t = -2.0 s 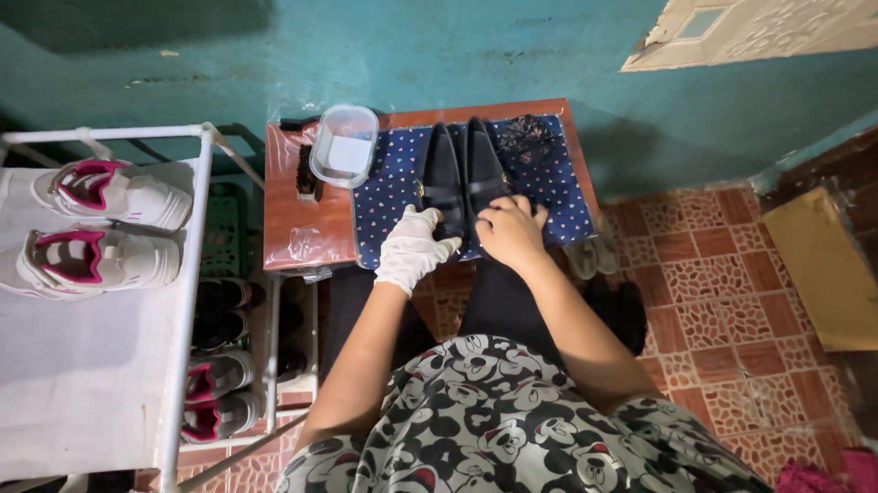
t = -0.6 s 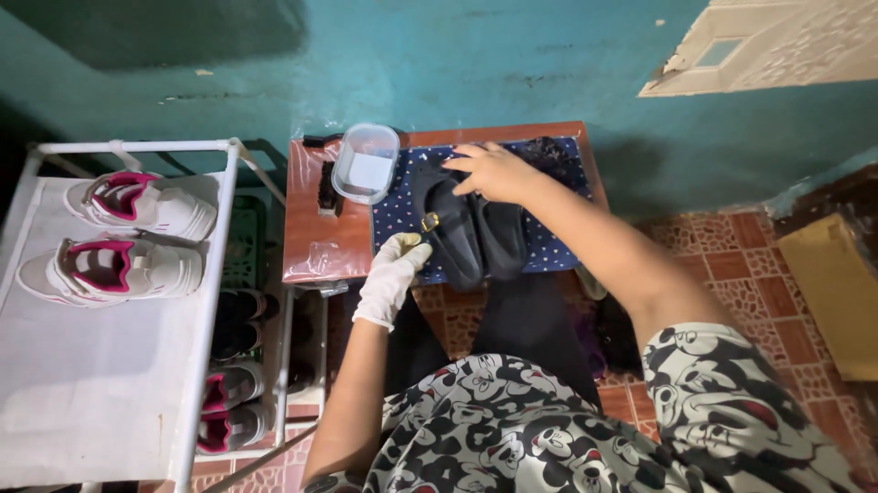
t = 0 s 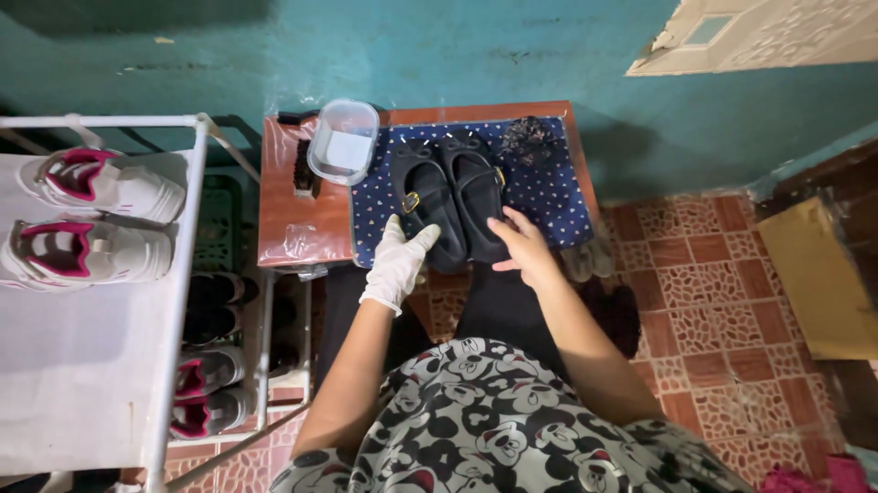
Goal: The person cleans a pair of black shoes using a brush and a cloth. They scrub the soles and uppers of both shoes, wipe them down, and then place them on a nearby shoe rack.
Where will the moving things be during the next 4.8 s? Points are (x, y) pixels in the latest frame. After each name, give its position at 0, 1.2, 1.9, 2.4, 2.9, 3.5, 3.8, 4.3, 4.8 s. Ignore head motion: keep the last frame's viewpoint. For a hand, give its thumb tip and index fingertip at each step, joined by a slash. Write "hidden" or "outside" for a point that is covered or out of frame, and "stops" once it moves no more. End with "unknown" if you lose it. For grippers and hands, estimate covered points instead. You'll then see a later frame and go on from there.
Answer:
black buckled shoe: (427, 203) (333, 191) outside (22, 430) (65, 419) stops
black buckled shoe: (476, 194) (411, 165) outside (28, 360) (75, 349) stops
dark floral cloth: (528, 140) (528, 140) (528, 140) (528, 140) (528, 140) (536, 148) (504, 124) (499, 107) (479, 209)
left hand: (437, 226)/(402, 216) (373, 275)/(304, 230) (96, 399)/outside (88, 417)/(30, 449) (118, 351)/outside (430, 277)/(418, 235) (424, 276)/(409, 234) stops
right hand: (488, 218)/(504, 207) (422, 260)/(450, 210) (115, 344)/(79, 306) (102, 350)/(86, 332) (326, 238)/(317, 226) (528, 164)/(528, 133) (523, 136)/(516, 125) (522, 133)/(497, 111) (515, 204)/(504, 184)

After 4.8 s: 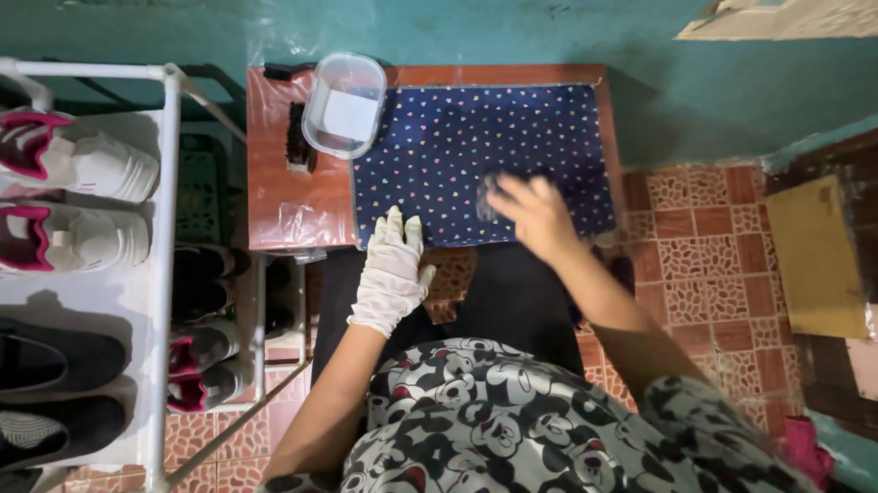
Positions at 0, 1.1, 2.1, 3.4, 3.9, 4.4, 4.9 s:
dark floral cloth: (494, 199) (377, 167) (566, 126) (488, 203) (499, 205) (529, 99) (542, 83)
black-bristled shoe brush: (298, 137) (280, 140) (402, 119) (389, 120) stops
clear plastic container: (344, 105) (335, 101) (314, 98) stops
left hand: (433, 272)/(414, 221) (292, 162)/(265, 144) (410, 145)/(386, 100) (452, 183)/(442, 151) (466, 180)/(461, 174) (510, 99)/(474, 55) (470, 166)/(460, 127)
right hand: (535, 193)/(524, 171) (374, 164)/(355, 143) (572, 116)/(579, 106) (505, 203)/(536, 146) (513, 198)/(528, 161) (539, 94)/(546, 63) (550, 97)/(574, 60)

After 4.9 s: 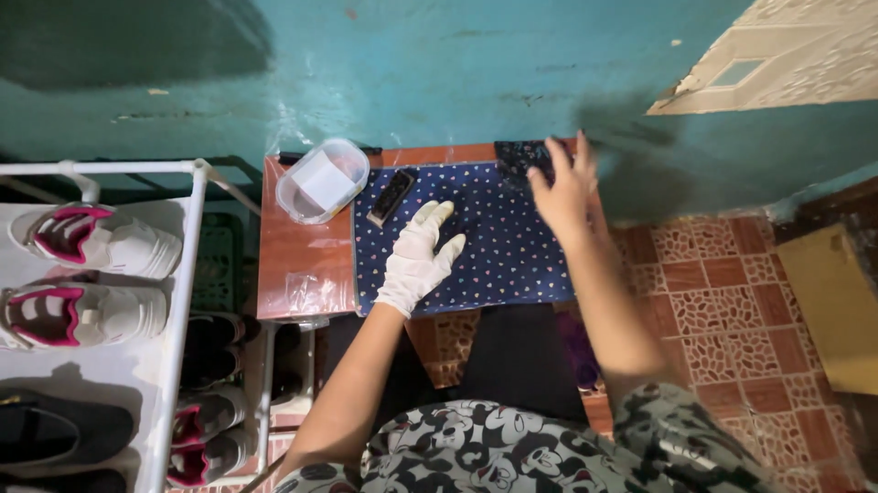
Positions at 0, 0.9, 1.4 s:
left hand: (460, 239)/(450, 204) (450, 269)/(442, 236) (457, 278)/(448, 241)
right hand: (535, 172)/(552, 140) (507, 325)/(496, 315) (471, 258)/(470, 241)

